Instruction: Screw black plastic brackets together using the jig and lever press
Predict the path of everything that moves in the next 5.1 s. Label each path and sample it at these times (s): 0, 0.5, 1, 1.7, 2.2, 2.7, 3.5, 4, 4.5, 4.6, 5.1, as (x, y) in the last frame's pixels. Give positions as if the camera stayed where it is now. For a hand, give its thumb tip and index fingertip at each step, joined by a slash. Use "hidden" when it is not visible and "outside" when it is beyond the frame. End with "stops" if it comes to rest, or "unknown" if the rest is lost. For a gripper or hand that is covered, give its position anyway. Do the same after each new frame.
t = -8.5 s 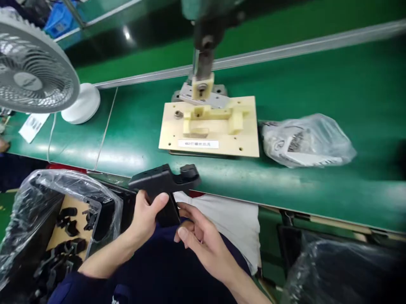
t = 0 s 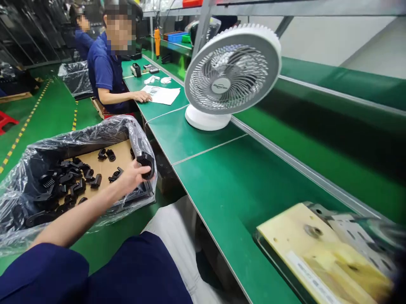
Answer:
black plastic clamp bracket: (145, 164) (232, 246) outside outside outside outside outside outside outside outside outside
left hand: (152, 167)/(148, 162) (261, 270)/(241, 226) outside/(297, 295) outside outside outside outside outside outside outside outside

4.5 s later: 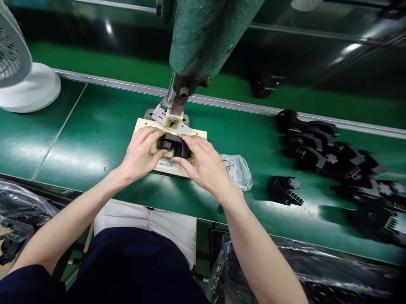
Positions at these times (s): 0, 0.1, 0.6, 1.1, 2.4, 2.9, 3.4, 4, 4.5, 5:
small metal screw insert: hidden hidden hidden hidden (218, 219) (168, 202) (169, 145) (166, 127) stops
left hand: (165, 147)/(165, 136) (164, 145)/(165, 139) (145, 183)/(156, 173) (183, 204)/(196, 200) (230, 222)/(215, 200) (167, 199)/(164, 175) (152, 143)/(151, 132) (172, 129)/(168, 108) (172, 128)/(167, 102) (173, 128)/(166, 102)
right hand: (174, 157)/(178, 135) (172, 154)/(174, 135) (240, 172)/(236, 172) (241, 168)/(237, 169) (224, 228)/(224, 223) (170, 201)/(169, 204) (171, 146)/(167, 146) (171, 127)/(167, 129) (172, 126)/(175, 135) (173, 124)/(174, 136)

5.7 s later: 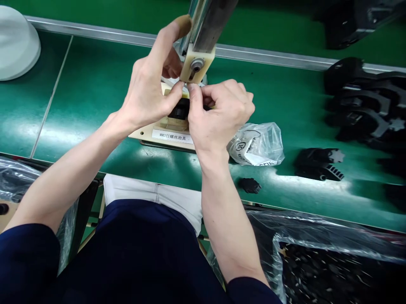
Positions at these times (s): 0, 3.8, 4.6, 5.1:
black plastic clamp bracket: (182, 109) (182, 109) (169, 184) (180, 196)
left hand: (192, 86)/(196, 26) (116, 147)/(118, 138) (149, 187)/(157, 158) (150, 203)/(151, 165)

